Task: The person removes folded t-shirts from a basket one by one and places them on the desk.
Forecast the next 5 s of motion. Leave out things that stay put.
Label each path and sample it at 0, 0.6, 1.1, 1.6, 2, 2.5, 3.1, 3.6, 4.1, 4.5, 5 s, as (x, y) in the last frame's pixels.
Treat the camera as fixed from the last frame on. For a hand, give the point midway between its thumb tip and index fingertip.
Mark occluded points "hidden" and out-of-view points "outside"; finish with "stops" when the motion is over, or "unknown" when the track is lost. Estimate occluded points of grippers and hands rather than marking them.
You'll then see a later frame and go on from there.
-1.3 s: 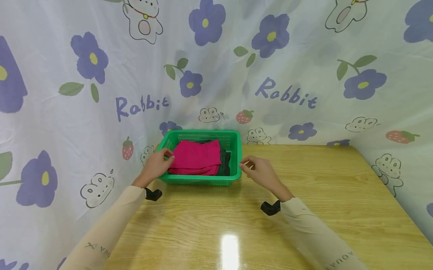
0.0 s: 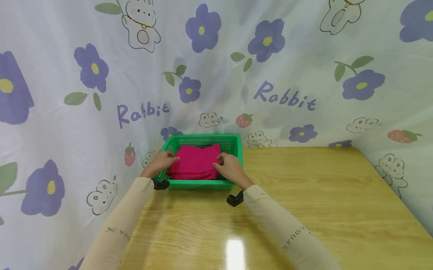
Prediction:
folded pink t-shirt: (196, 162) (195, 162) (195, 162) (195, 163) (195, 163) (195, 162) (197, 159) (204, 159) (209, 158) (215, 158) (222, 157)
left hand: (169, 157) (171, 156) (175, 154) (176, 157) (176, 158) (176, 158) (178, 154) (183, 154) (187, 153) (193, 153) (198, 151)
right hand: (207, 163) (206, 161) (203, 158) (204, 159) (198, 162) (198, 162) (204, 156) (211, 155) (216, 153) (223, 153) (229, 151)

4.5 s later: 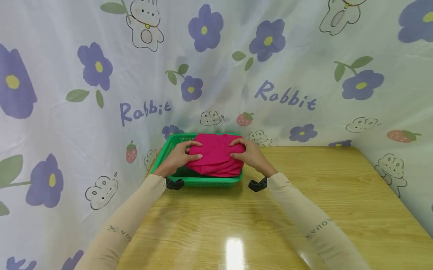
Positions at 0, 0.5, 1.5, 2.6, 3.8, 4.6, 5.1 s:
folded pink t-shirt: (216, 154) (223, 153) (250, 151) (284, 156) (307, 162) (311, 165) (310, 164)
left hand: (194, 151) (200, 149) (226, 147) (262, 153) (286, 160) (291, 164) (289, 165)
right hand: (223, 151) (229, 149) (257, 148) (292, 153) (315, 159) stops

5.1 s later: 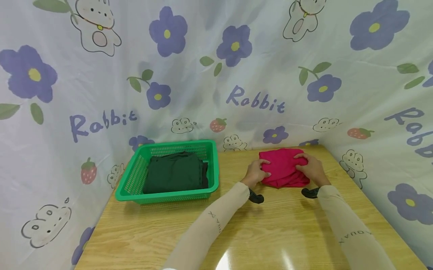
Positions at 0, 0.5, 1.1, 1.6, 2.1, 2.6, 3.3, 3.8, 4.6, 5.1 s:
left hand: (265, 169) (261, 172) (258, 171) (256, 164) (245, 158) (223, 159) (193, 160) (172, 159) (148, 161) (145, 164)
right hand: (289, 162) (290, 163) (295, 164) (287, 158) (271, 157) (255, 156) (229, 159) (210, 162) (183, 172) (179, 177)

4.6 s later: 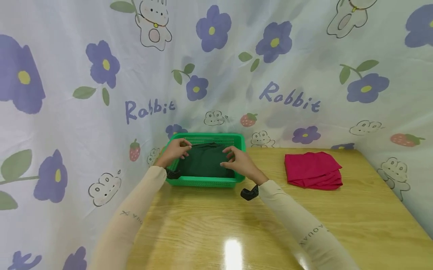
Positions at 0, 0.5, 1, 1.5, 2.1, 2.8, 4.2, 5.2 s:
folded dark green t-shirt: (204, 161) (204, 161) (204, 161) (205, 160) (204, 161) (204, 160) (207, 157) (220, 154)
left hand: (183, 147) (179, 149) (181, 151) (182, 153) (182, 153) (186, 155) (186, 149) (198, 149)
right hand: (214, 159) (209, 163) (209, 164) (208, 165) (206, 165) (206, 163) (213, 155) (231, 153)

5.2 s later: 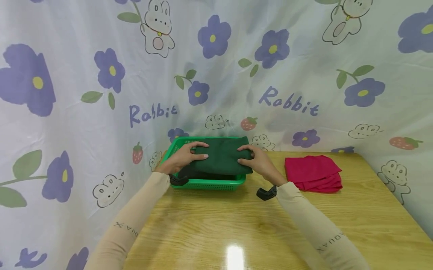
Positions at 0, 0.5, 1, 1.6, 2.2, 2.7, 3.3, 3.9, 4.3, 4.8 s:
folded dark green t-shirt: (221, 157) (229, 157) (240, 159) (255, 163) (268, 171) (279, 178) (291, 187) (294, 197) (293, 202) (293, 205)
left hand: (199, 152) (207, 154) (218, 157) (233, 160) (245, 167) (256, 174) (268, 187) (271, 197) (271, 201) (270, 205)
right hand: (231, 156) (240, 158) (252, 161) (268, 166) (280, 174) (291, 182) (303, 192) (306, 202) (305, 205) (304, 209)

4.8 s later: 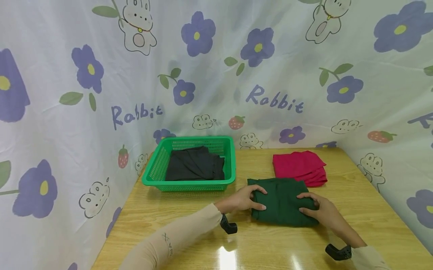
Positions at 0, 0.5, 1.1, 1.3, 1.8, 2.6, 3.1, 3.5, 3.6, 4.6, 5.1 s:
left hand: (260, 202) (258, 203) (256, 204) (253, 204) (254, 200) (231, 171) (211, 161) (199, 158) (195, 157) (174, 157) (173, 158)
right hand: (292, 204) (293, 205) (297, 203) (300, 197) (293, 191) (265, 179) (244, 175) (233, 169) (229, 168) (202, 166) (197, 166)

